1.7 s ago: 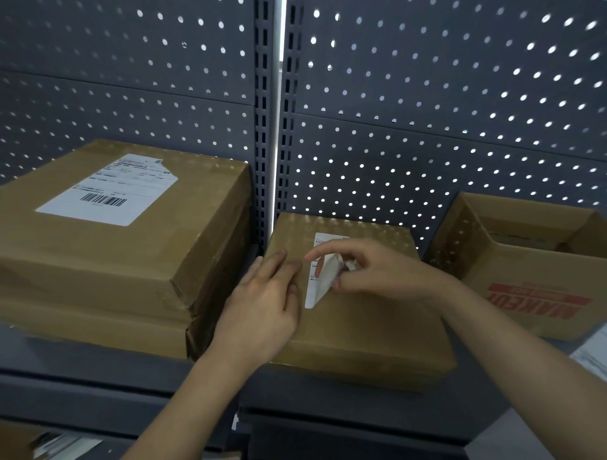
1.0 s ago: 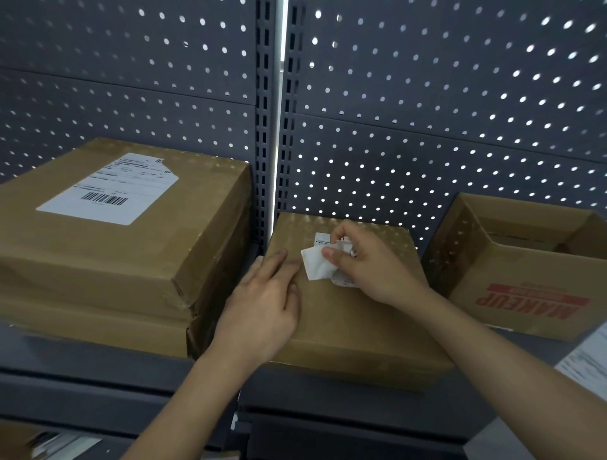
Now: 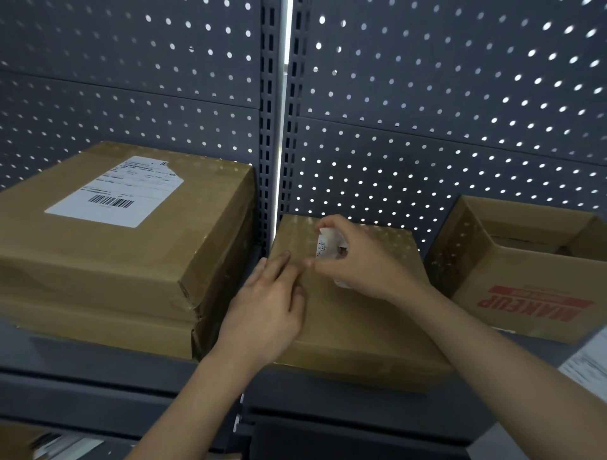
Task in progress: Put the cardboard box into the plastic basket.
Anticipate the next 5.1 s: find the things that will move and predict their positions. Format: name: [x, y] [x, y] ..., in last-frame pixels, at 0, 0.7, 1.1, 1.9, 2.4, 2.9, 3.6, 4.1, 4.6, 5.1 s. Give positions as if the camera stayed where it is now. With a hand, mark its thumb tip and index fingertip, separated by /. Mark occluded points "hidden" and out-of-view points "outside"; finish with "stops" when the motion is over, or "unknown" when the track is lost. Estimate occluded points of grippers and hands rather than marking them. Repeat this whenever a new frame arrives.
old torn white shipping label: [330, 248] [335, 259] [344, 258] [352, 252] [351, 259] [356, 259] [362, 263] [361, 265] stops
left hand: [301, 277]/[308, 249] [304, 280]/[308, 255] [304, 281]/[308, 256] [318, 277]/[310, 259] [320, 271]/[319, 244] [320, 271]/[318, 239] stops
right hand: [305, 258]/[311, 230] [342, 245]/[337, 244] [354, 234]/[343, 236] [354, 211]/[346, 222] [326, 223]/[329, 228] [353, 222]/[350, 229] [402, 209]/[391, 194] [369, 233]/[366, 241] [365, 240]/[360, 240] [362, 241]/[361, 243]

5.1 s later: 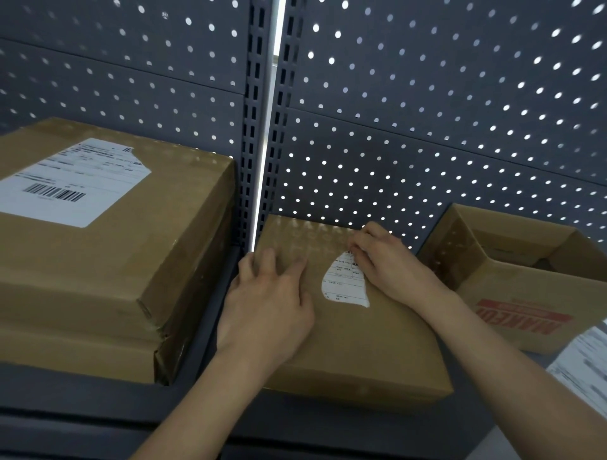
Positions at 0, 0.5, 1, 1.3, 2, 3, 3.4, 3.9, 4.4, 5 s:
right hand: [350, 247]/[348, 249] [351, 247]/[347, 252] [357, 251]/[351, 246] [360, 249]/[354, 251] [362, 244]/[354, 246] [348, 248]/[345, 246] [350, 242]/[349, 244] [348, 244]/[352, 247] [358, 238]/[352, 242] [352, 243]/[355, 246]

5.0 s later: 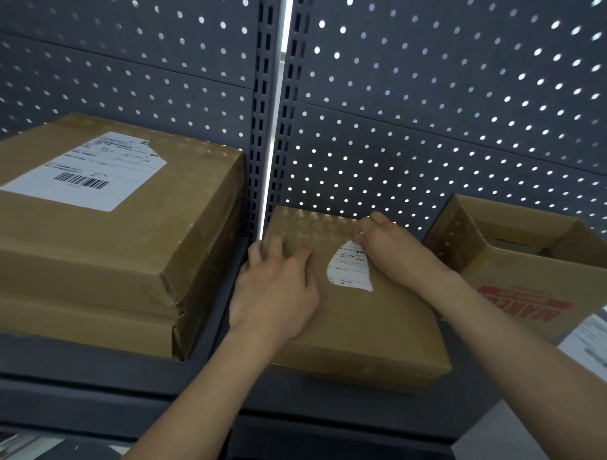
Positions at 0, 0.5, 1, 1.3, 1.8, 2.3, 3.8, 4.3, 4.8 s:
right hand: [356, 233]/[360, 236] [364, 237]/[358, 238] [363, 233]/[358, 236] [356, 239]/[352, 237] [359, 236]/[354, 241] [360, 230]/[357, 236] [354, 255]/[342, 241] [373, 246]/[350, 238] [377, 242]/[356, 241]

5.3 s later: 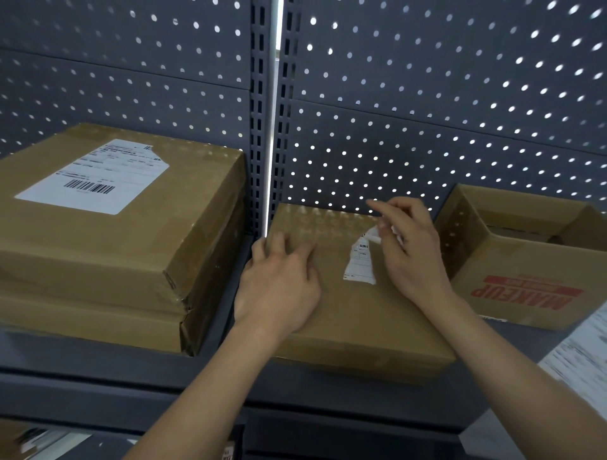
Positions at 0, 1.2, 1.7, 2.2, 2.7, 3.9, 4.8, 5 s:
old torn white shipping label: [362, 256] [367, 252] [365, 263] [359, 262] [363, 264] [352, 268] [363, 259] [364, 257]
right hand: [384, 220]/[371, 199] [366, 240]/[364, 222] [351, 279]/[351, 253] [342, 274]/[351, 276] [341, 275]/[355, 278] [347, 276]/[367, 283] [349, 264]/[355, 274] [344, 272]/[357, 265]

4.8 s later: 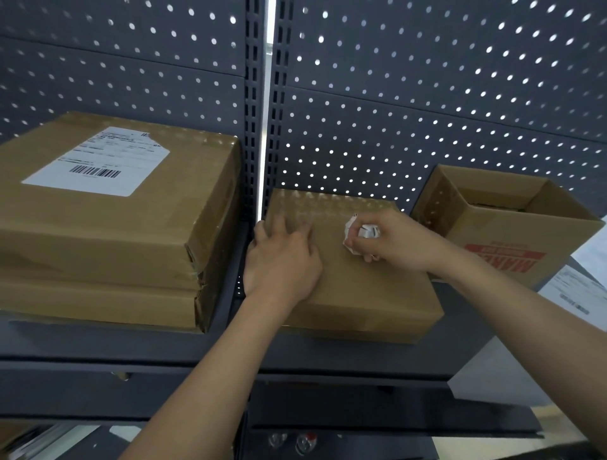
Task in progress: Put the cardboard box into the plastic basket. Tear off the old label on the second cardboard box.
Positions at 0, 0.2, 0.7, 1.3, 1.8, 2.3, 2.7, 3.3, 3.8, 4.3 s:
old torn white shipping label: [358, 234] [360, 231] [366, 232] [369, 222] [360, 224] [367, 215] [366, 213] [380, 190] [373, 212] [418, 207]
left hand: [309, 239]/[307, 218] [310, 238]/[306, 216] [310, 237]/[308, 217] [311, 236]/[307, 215] [311, 237]/[307, 214] [313, 237]/[307, 214] [312, 238]/[308, 213] [312, 236]/[308, 213] [311, 238]/[308, 213] [316, 247]/[324, 210]
right hand: [346, 239]/[352, 249] [342, 246]/[352, 240] [368, 222]/[371, 234] [348, 236]/[367, 205] [361, 231]/[353, 215] [360, 210]/[355, 198] [352, 220]/[357, 190] [380, 184]/[375, 175] [386, 199]/[368, 201] [412, 220]/[407, 187]

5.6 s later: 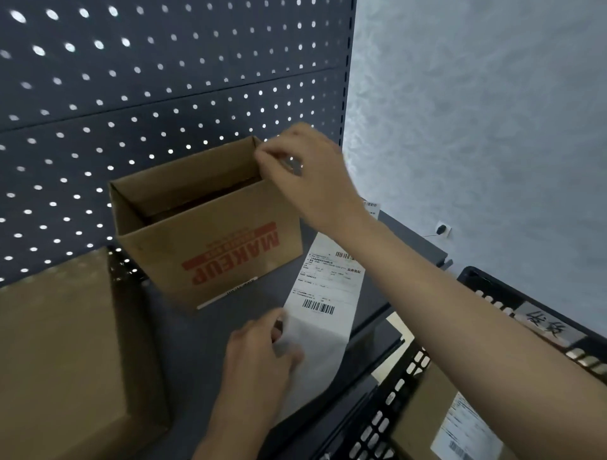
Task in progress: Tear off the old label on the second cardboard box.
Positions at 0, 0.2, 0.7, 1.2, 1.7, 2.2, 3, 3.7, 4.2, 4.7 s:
new white shipping label: [327, 289] [327, 289] [323, 286] [320, 300] [316, 306] [316, 310] [337, 322] [347, 294] [355, 266] [403, 221]
white label backing strip: [322, 313] [318, 323] [316, 321] [315, 333] [309, 357] [308, 364] [308, 376] [309, 353] [304, 350] [302, 350]
left hand: [293, 351]/[294, 333] [300, 340]/[299, 318] [314, 347]/[302, 302] [310, 343]/[309, 329] [311, 350]/[321, 344] [307, 349]/[316, 353] [282, 373]/[306, 332] [270, 364]/[299, 349] [272, 362]/[301, 351] [270, 370]/[298, 382]
right hand: [262, 153]/[257, 160] [323, 211]/[319, 222] [309, 323]/[307, 315] [315, 335]/[311, 330] [314, 337]/[309, 343] [324, 336]/[322, 349] [363, 279]/[358, 294] [378, 245]/[372, 257] [394, 216]/[385, 222] [445, 174]/[432, 181]

